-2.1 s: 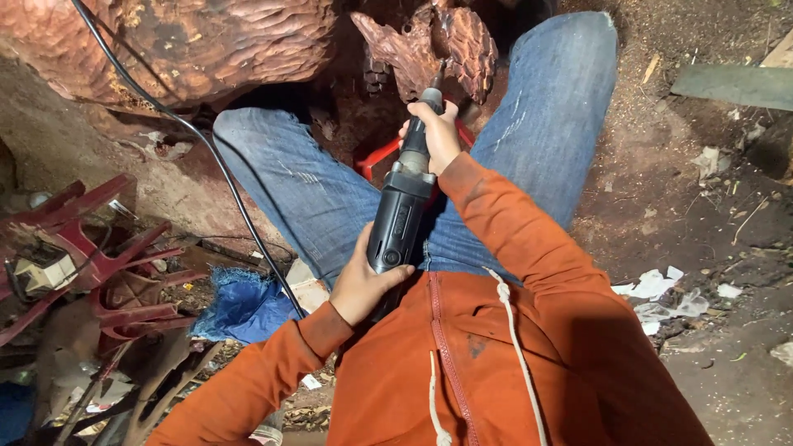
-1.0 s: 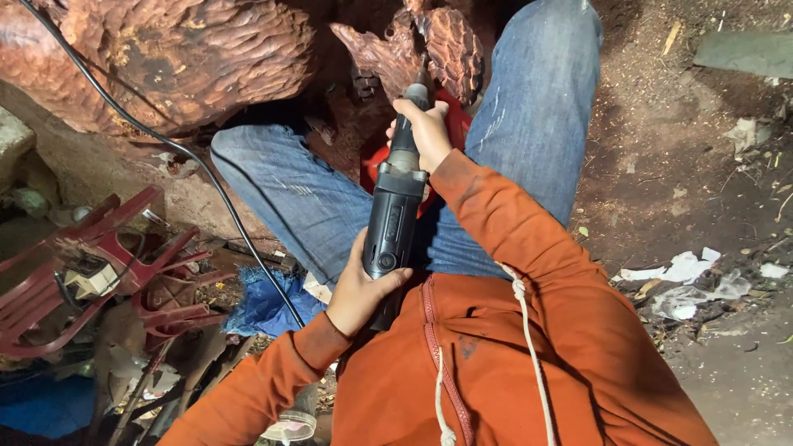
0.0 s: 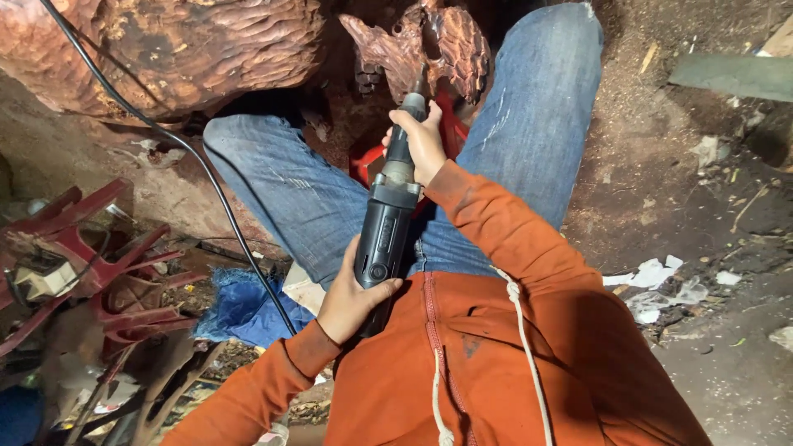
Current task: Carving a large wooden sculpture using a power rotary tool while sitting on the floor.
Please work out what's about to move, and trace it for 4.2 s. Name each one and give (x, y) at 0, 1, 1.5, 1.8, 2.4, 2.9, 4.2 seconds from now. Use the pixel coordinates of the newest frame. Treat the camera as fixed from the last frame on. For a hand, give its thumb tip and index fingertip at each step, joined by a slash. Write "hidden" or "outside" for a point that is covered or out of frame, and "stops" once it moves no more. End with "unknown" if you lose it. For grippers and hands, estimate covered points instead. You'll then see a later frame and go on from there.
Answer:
black corded rotary grinder: (392, 206) (415, 199) (419, 201) (425, 198) stops
left hand: (414, 273)/(368, 227) (411, 276)/(389, 225) (407, 272)/(388, 221) (411, 269)/(391, 217) stops
right hand: (391, 111)/(427, 103) (423, 118)/(440, 119) (441, 117)/(452, 122) (449, 113)/(452, 118) (444, 107)/(450, 113) stops

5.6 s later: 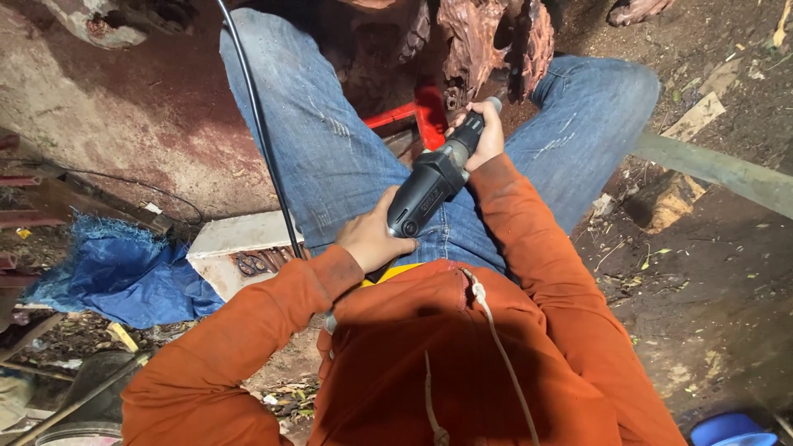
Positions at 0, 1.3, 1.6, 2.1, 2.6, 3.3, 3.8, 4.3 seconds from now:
black corded rotary grinder: (435, 176) (425, 172) (421, 176) (417, 172) (410, 173) (415, 167) (410, 167) (404, 165)
left hand: (416, 244)/(400, 189) (412, 241)/(390, 185) (410, 243)/(385, 185) (426, 244)/(383, 187) (429, 253)/(383, 191) (431, 240)/(387, 182) (425, 241)/(385, 180) (422, 241)/(382, 183)
right hand: (474, 103)/(469, 105) (462, 98)/(460, 109) (459, 98)/(458, 109) (439, 93)/(447, 104) (428, 90)/(433, 96) (434, 84)/(438, 96) (434, 84)/(432, 94) (424, 87)/(433, 100)

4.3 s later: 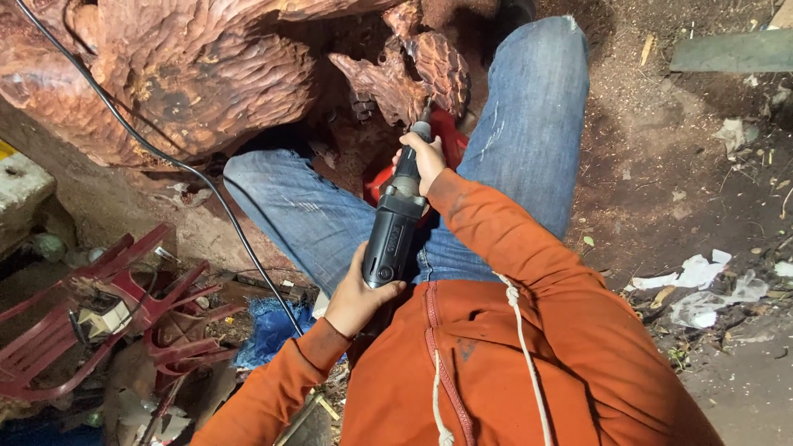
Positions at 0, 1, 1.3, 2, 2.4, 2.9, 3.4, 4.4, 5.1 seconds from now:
black corded rotary grinder: (399, 212) (391, 218) (385, 223) (374, 217) (363, 214) (371, 216) (374, 217) (379, 212) (365, 203)
left hand: (409, 281)/(374, 238) (405, 285)/(365, 243) (397, 288)/(359, 246) (385, 279)/(349, 237) (379, 275)/(341, 237) (381, 278)/(345, 237) (381, 279)/(347, 239) (393, 274)/(355, 233) (378, 282)/(337, 235)
right hand: (400, 137)/(427, 136) (386, 135)/(406, 139) (381, 140)/(393, 143) (369, 134)/(382, 132) (351, 133)/(364, 127) (364, 132)/(376, 125) (370, 134)/(381, 125) (371, 130)/(384, 124) (359, 119)/(363, 121)

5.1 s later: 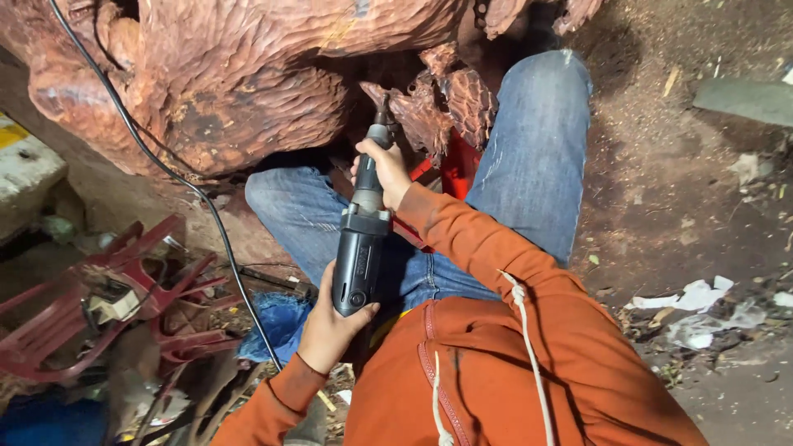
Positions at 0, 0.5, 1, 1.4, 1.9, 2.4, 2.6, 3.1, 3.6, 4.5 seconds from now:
black corded rotary grinder: (364, 229) (359, 220) (354, 220) (356, 223) (370, 224) (417, 217) (423, 213) (430, 214) (438, 211) (439, 210)
left hand: (374, 311)/(335, 261) (363, 306)/(324, 251) (360, 307)/(316, 251) (353, 311)/(312, 252) (378, 309)/(339, 256) (440, 284)/(408, 245) (441, 279)/(410, 238) (443, 284)/(415, 238) stops
right hand: (362, 145)/(366, 146) (365, 135)/(362, 142) (361, 135)/(356, 148) (370, 136)/(365, 143) (371, 139)/(376, 145) (399, 129)/(418, 128) (405, 124)/(433, 119) (412, 129)/(449, 108) (424, 120)/(446, 98) (428, 117)/(444, 101)

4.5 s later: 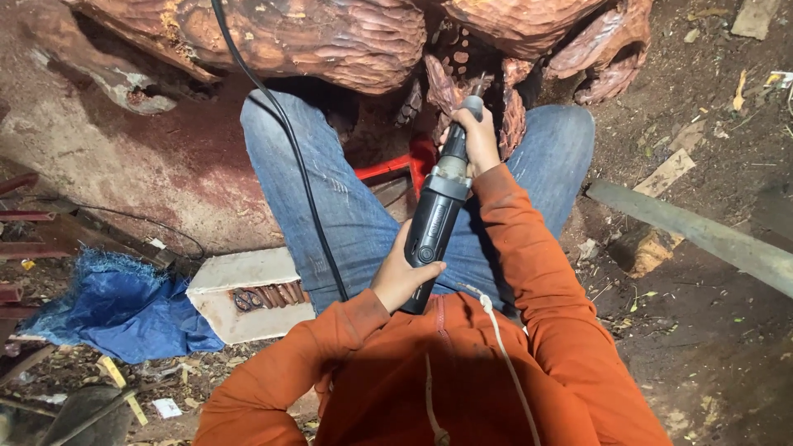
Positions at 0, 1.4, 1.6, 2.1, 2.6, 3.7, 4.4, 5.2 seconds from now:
black corded rotary grinder: (444, 197) (447, 194) (448, 191) (443, 192) (446, 190) (434, 195) (416, 194) (413, 192)
left hand: (452, 262)/(420, 212) (453, 257)/(421, 209) (452, 257)/(421, 211) (453, 258)/(422, 212) (456, 253)/(425, 206) (443, 259)/(409, 209) (431, 257)/(395, 211) (438, 254)/(396, 207)
right hand: (454, 110)/(466, 103) (460, 108)/(469, 108) (458, 106)/(476, 105) (452, 108)/(472, 105) (455, 106)/(474, 107) (448, 109)/(460, 100) (431, 108)/(458, 97) (423, 106)/(448, 98)

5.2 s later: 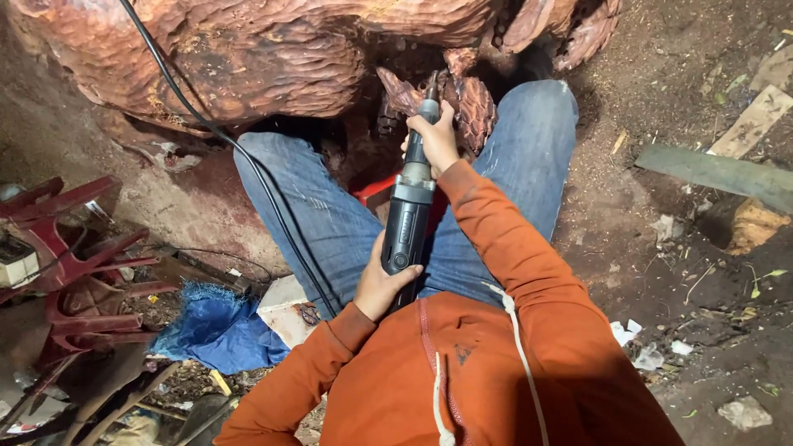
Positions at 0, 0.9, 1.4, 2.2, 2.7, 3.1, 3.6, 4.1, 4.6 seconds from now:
black corded rotary grinder: (411, 202) (406, 208) (408, 211) (411, 207) (378, 200) (365, 171) (354, 176) (362, 169) (361, 177)
left hand: (430, 261)/(393, 220) (432, 271)/(394, 233) (435, 272)/(391, 232) (438, 268)/(396, 227) (367, 285)/(341, 223) (348, 257)/(325, 173) (354, 265)/(314, 186) (366, 258)/(322, 179) (368, 267)/(319, 189)
right hand: (410, 117)/(442, 102) (403, 129)/(440, 109) (406, 132)/(438, 110) (411, 123)/(445, 106) (396, 121)/(405, 127) (396, 106)/(388, 114) (373, 102)/(364, 112) (377, 95)/(368, 107) (373, 99)/(364, 113)

